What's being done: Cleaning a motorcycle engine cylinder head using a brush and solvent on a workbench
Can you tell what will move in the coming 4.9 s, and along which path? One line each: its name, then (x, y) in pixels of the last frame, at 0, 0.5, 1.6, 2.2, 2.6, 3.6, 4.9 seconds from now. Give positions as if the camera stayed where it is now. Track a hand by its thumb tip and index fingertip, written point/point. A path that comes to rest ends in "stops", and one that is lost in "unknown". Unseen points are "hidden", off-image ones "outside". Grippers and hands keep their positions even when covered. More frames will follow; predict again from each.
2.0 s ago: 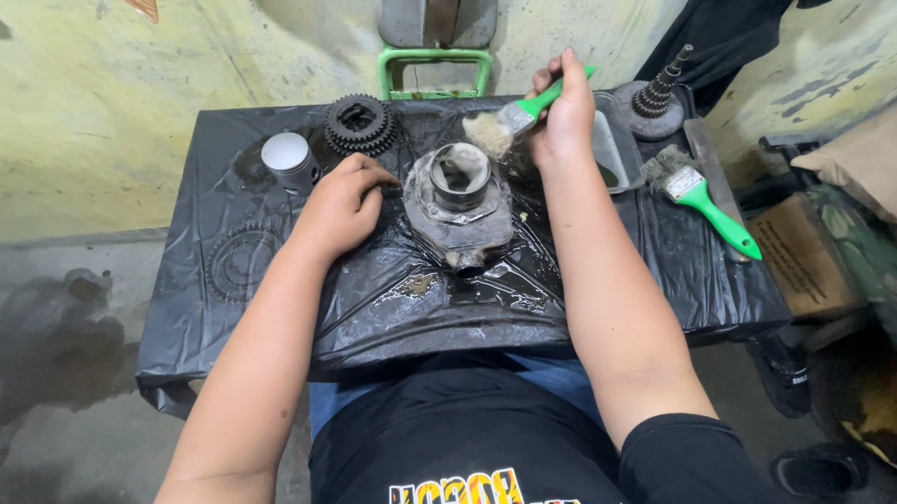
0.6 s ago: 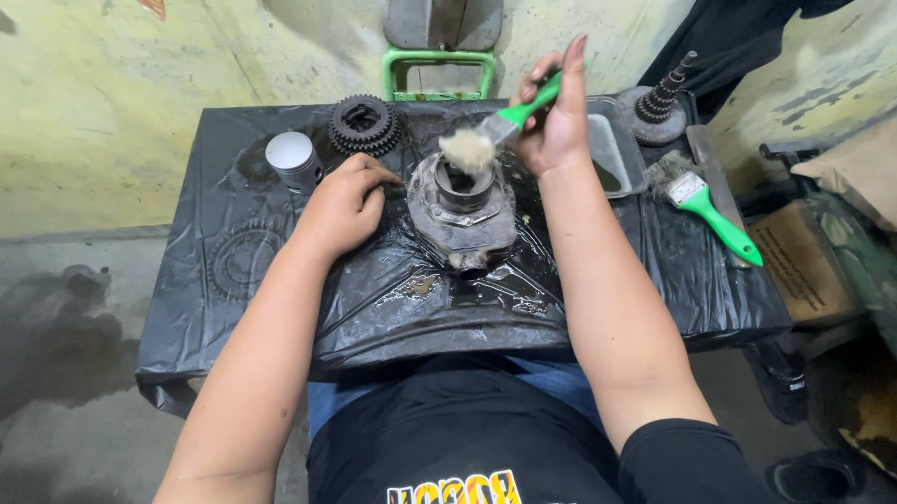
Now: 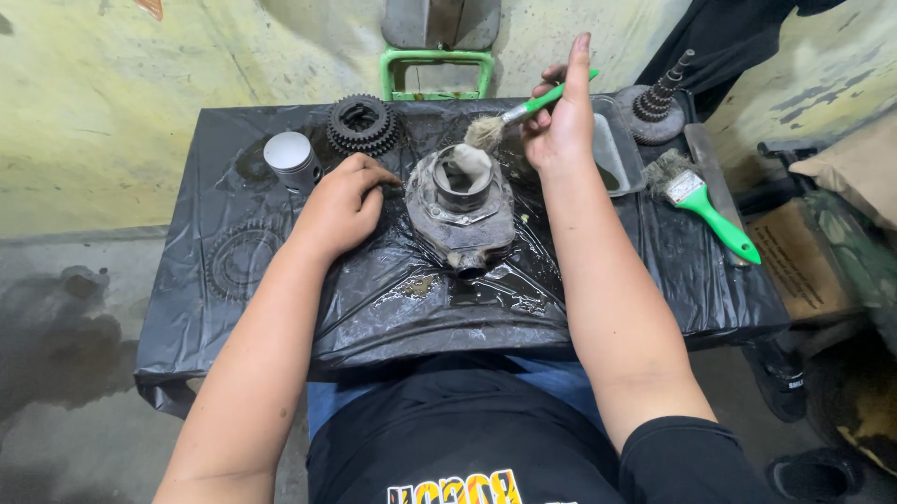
green-handled paintbrush with pale soapy bristles: (533, 105) (522, 110) (538, 108) (530, 107) (542, 117) (509, 108) (514, 101)
right hand: (591, 39)/(552, 76) (571, 38)/(535, 79) (587, 39)/(549, 74) (580, 42)/(546, 69) (583, 43)/(555, 76) (564, 46)/(531, 70) (577, 44)/(541, 67)

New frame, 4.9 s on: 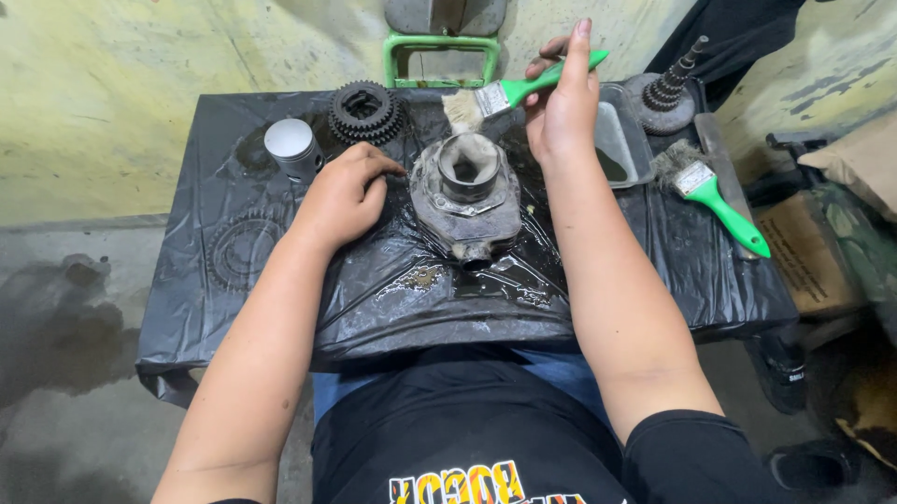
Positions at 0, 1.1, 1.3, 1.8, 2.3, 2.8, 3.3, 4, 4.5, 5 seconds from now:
green-handled paintbrush with pale soapy bristles: (523, 87) (520, 91) (518, 91) (537, 97) (534, 95) (546, 103) (554, 108) (539, 86) (549, 86) (538, 85)
right hand: (590, 27)/(551, 52) (588, 19)/(546, 62) (586, 20)/(547, 61) (600, 24)/(565, 71) (582, 20)/(556, 73) (590, 22)/(563, 79) (591, 29)/(568, 89) (521, 51)/(524, 100) (537, 41)/(528, 99) (526, 43)/(528, 103)

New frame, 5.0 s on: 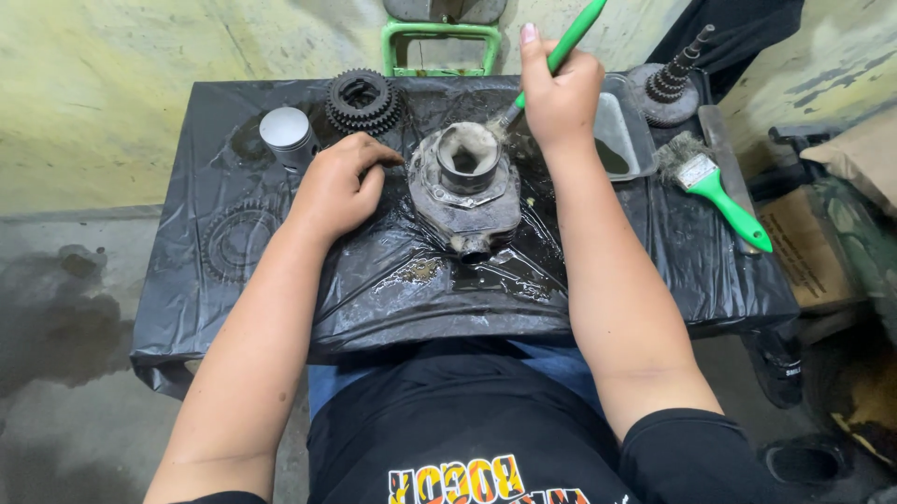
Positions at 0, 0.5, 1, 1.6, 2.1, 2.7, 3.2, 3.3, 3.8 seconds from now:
green-handled paintbrush with pale soapy bristles: (542, 73) (543, 75) (555, 72) (569, 71) (580, 70) (588, 118) (614, 142) (640, 156) (734, 212)
right hand: (530, 29)/(532, 91) (531, 27)/(522, 93) (563, 17)/(538, 83) (590, 17)/(560, 73) (584, 18)/(548, 70) (567, 94)/(549, 118) (606, 107)/(573, 143) (645, 111)/(597, 152) (769, 182)/(700, 204)

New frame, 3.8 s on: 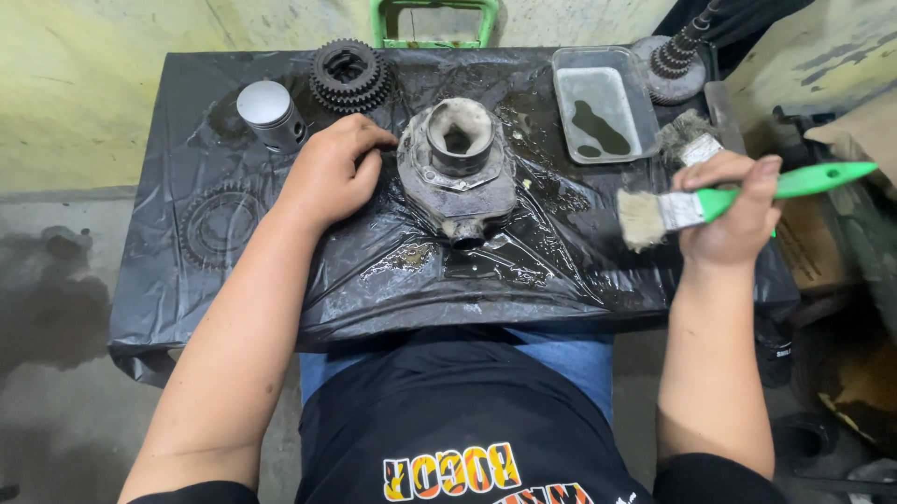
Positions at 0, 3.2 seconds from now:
left hand: (371, 156)/(395, 141) (562, 306)/(560, 285)

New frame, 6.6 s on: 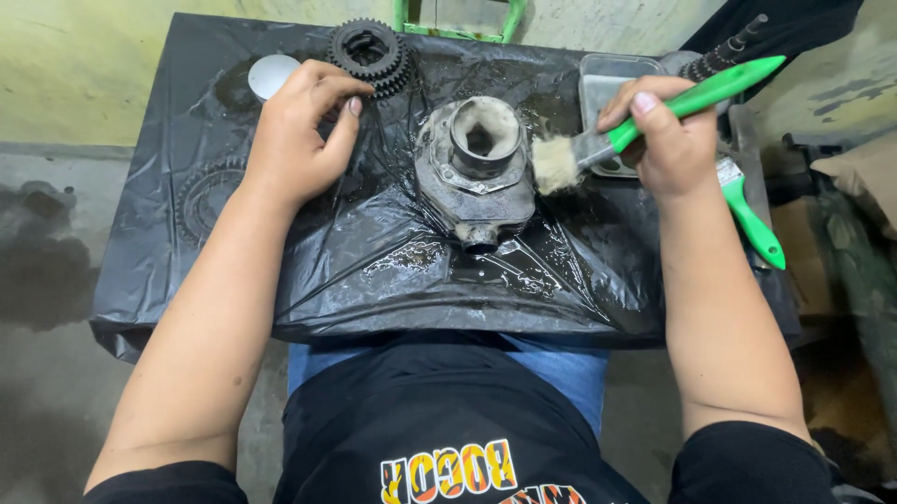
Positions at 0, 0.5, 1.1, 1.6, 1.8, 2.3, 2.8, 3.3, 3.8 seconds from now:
green-handled paintbrush with pale soapy bristles: (648, 120) (610, 120) (627, 118) (629, 110) (599, 103) (589, 89) (563, 90) (559, 79) (585, 87)
left hand: (351, 104)/(369, 89) (357, 110)/(375, 93) (362, 113)/(380, 98) (366, 116)/(383, 103) (364, 115)/(381, 102) (363, 116)/(380, 102) (360, 115)/(378, 101) (364, 117)/(379, 103) (369, 130)/(379, 106)
right hand: (633, 98)/(610, 120) (585, 94)/(563, 123) (601, 95)/(579, 123) (592, 87)/(576, 122) (563, 94)/(558, 119) (557, 77)/(551, 109) (535, 87)/(540, 121) (537, 77)/(559, 108) (557, 68)/(551, 105)

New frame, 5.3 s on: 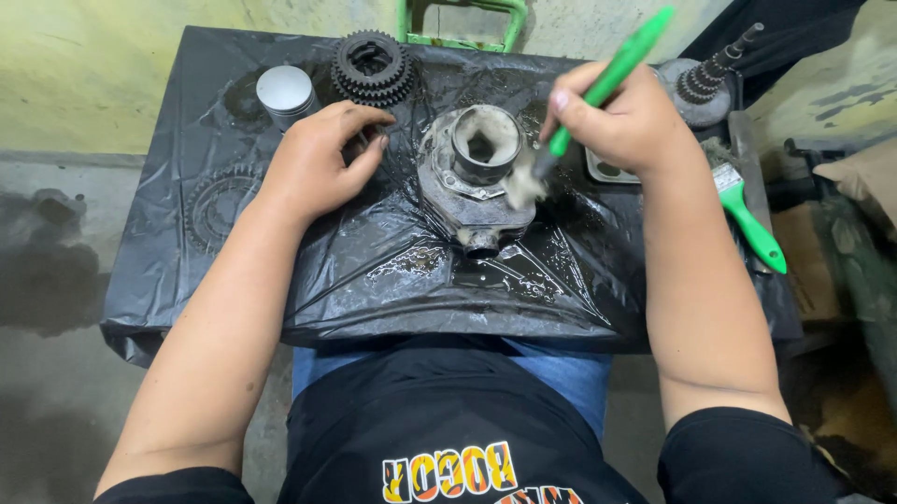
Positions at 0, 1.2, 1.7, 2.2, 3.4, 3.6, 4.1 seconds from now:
green-handled paintbrush with pale soapy bristles: (580, 112) (587, 100) (581, 110) (583, 97) (590, 113) (585, 117) (589, 133)
right hand: (549, 99)/(544, 132) (554, 88)/(547, 121) (549, 99)/(542, 129) (553, 80)/(547, 114) (553, 110)/(551, 133) (548, 118)/(556, 132) (553, 126)/(560, 141)

